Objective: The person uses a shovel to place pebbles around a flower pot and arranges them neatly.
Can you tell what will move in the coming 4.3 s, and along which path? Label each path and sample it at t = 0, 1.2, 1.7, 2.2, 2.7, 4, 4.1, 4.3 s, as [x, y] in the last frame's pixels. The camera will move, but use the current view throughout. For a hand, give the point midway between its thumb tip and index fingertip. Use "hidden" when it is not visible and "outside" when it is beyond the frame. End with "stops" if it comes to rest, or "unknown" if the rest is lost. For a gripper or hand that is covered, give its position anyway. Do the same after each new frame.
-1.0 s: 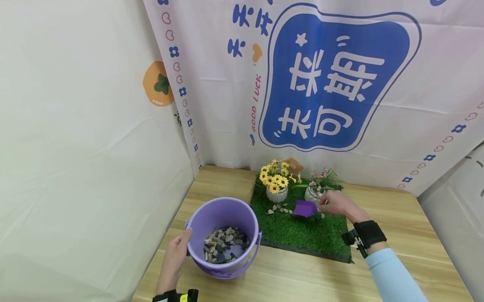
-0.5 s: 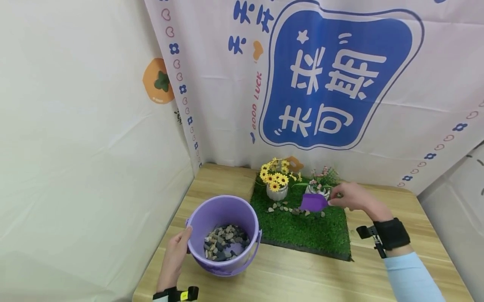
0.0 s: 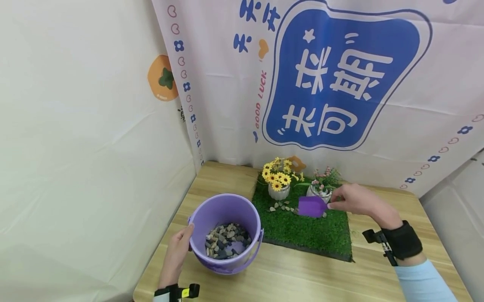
purple toy shovel: [313, 206] [291, 200] [273, 209] [253, 219] [244, 222] [231, 231] stops
right hand: [322, 207] [305, 201] [286, 208] [265, 216] [255, 217] [236, 221] [234, 223] [230, 222]

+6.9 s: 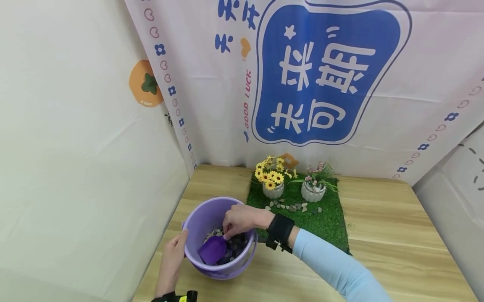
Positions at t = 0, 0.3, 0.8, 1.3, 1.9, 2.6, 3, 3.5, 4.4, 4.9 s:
purple toy shovel: [214, 249] [216, 249] [226, 244] [221, 248] [213, 240] [216, 231] [222, 225] [234, 213] [251, 191] [266, 189]
scoopful of small pebbles: hidden hidden hidden hidden [204, 252] [205, 241] [210, 233] [224, 220] [239, 195] [254, 189]
right hand: [220, 238] [221, 237] [226, 232] [222, 237] [221, 229] [228, 219] [235, 214] [249, 205] [265, 189] [278, 189]

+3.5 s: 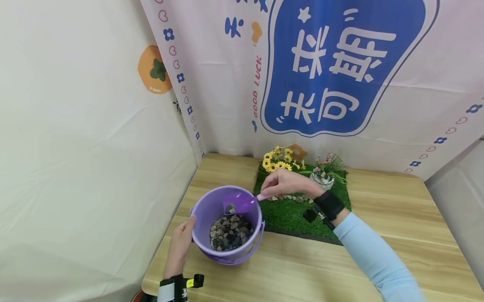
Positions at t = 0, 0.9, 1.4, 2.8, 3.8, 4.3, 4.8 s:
purple toy shovel: [241, 203] [258, 182] [274, 180] [282, 197] [280, 197] [293, 197] [314, 203]
scoopful of small pebbles: [231, 209] [246, 185] [261, 180] [271, 196] stops
right hand: [256, 195] [272, 180] [285, 180] [291, 197] [288, 195] [298, 195] [321, 203]

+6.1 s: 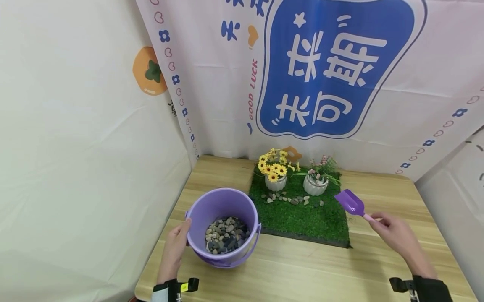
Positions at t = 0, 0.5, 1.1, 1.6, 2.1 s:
purple toy shovel: [352, 204] [364, 210] [370, 218] [366, 221] [367, 221]
right hand: [360, 217] [368, 226] [368, 234] [365, 237] [365, 239]

